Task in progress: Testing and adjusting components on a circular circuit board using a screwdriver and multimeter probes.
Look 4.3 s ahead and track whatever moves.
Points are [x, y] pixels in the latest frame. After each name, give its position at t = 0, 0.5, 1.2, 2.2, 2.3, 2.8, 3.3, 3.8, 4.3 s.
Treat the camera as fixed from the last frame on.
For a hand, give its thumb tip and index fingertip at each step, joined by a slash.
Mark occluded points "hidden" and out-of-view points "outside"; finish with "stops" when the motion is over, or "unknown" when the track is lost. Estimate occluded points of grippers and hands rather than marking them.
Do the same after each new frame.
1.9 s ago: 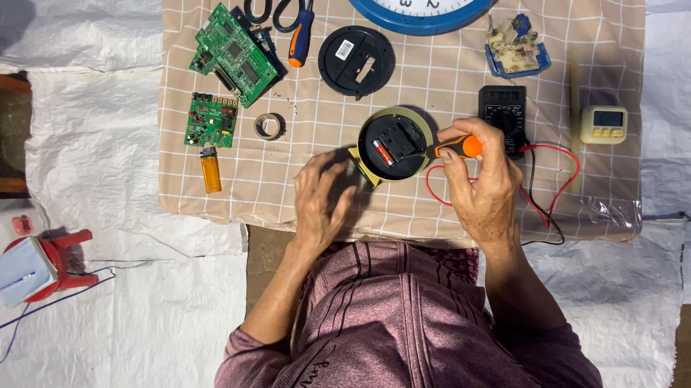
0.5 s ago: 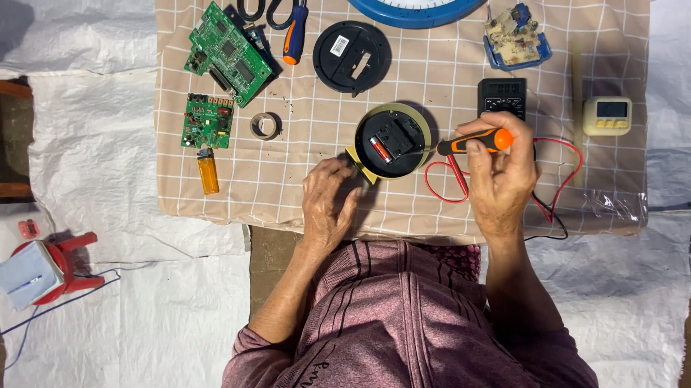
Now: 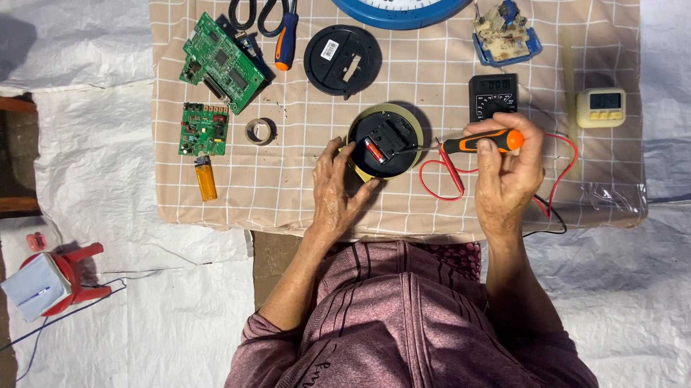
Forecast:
orange and black screwdriver: [466, 143] [455, 148] [417, 131] [412, 130] [406, 131] [402, 122] stops
left hand: [377, 181]/[354, 144] [379, 182]/[355, 143] [377, 184]/[354, 143] [407, 148]/[410, 133] [402, 142]/[416, 125] [403, 143]/[415, 138] [403, 143]/[414, 137] [409, 143]/[410, 134] [418, 148]/[414, 137]
right hand: [489, 137]/[498, 117] [469, 144]/[481, 119] [410, 133]/[408, 88] [407, 124]/[410, 106] [408, 120]/[402, 103] [399, 125]/[401, 90] [390, 126]/[408, 80] [405, 119]/[405, 98] [404, 119]/[398, 98]

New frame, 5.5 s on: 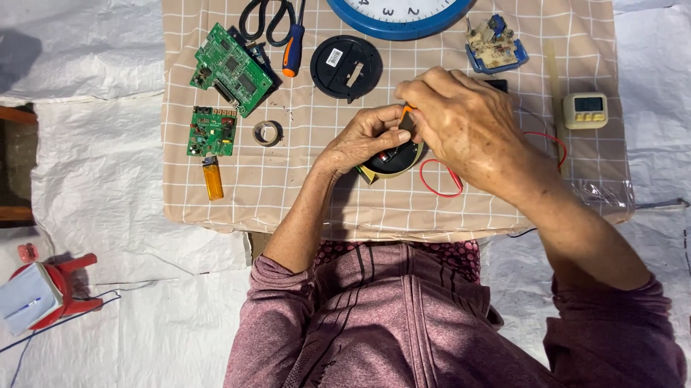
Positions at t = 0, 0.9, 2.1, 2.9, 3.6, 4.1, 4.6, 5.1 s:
left hand: [410, 133]/[410, 140] [410, 135]/[412, 138] [405, 139]/[398, 140] [407, 136]/[390, 139] [407, 135]/[409, 133] [407, 138]/[411, 138] [407, 138]/[411, 136] [408, 140]/[405, 140]
right hand: [414, 110]/[401, 98] [390, 105]/[422, 98] [381, 126]/[404, 68] [416, 121]/[389, 96] [419, 104]/[398, 83] [411, 116]/[385, 96] [411, 118]/[385, 94] [387, 120]/[418, 94]

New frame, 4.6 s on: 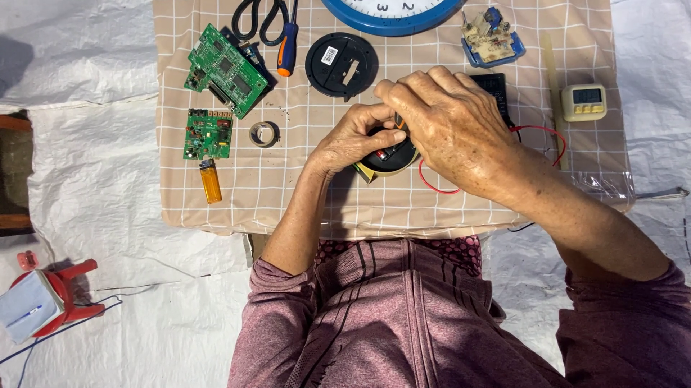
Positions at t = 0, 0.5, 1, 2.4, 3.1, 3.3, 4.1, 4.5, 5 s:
orange and black screwdriver: [398, 121] [405, 112] [407, 108] [403, 119] [406, 115] [404, 113] [403, 114] stops
left hand: [406, 135]/[411, 133] [407, 137]/[404, 137] [408, 138]/[414, 134] [405, 137]/[384, 137] [404, 139]/[386, 142] [404, 137]/[412, 133] [402, 140]/[400, 138] [393, 135]/[404, 130] [393, 133]/[409, 124]
right hand: [410, 115]/[383, 91] [386, 117]/[416, 90] [387, 114]/[425, 102] [391, 141]/[390, 81] [386, 132]/[408, 81] [393, 113]/[406, 89] [407, 118]/[392, 89] [407, 127]/[380, 92] [409, 122]/[378, 89]

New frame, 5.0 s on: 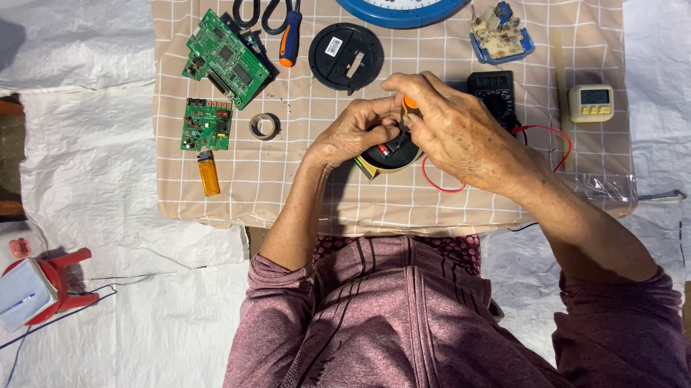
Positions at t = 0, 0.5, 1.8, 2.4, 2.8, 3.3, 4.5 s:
left hand: [397, 131]/[414, 122] [396, 126]/[407, 123] [397, 136]/[417, 109] [399, 131]/[417, 111] [400, 131]/[418, 112] [404, 131]/[420, 116] [418, 131]/[423, 126]
right hand: [416, 121]/[386, 85] [417, 120]/[389, 83] [419, 123]/[392, 89] [422, 119]/[394, 86] [422, 119]/[394, 87] [424, 120]/[396, 87] [411, 103]/[420, 93]

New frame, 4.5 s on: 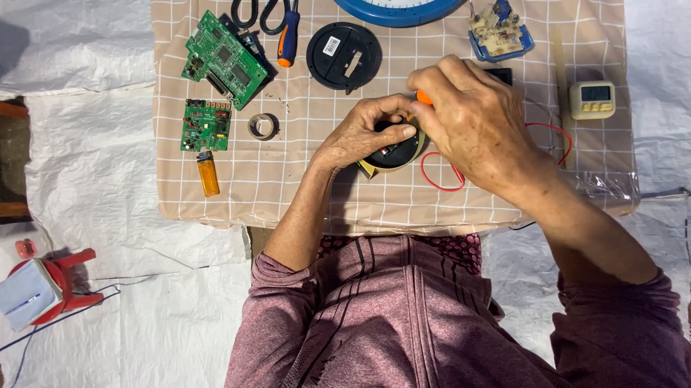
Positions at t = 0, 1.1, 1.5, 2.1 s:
left hand: [415, 129]/[420, 124] [409, 128]/[387, 134] [407, 126]/[420, 115] [407, 125]/[419, 116]
right hand: [407, 101]/[416, 91] [414, 110]/[407, 92] [411, 100]/[399, 80] [404, 116]/[418, 56]

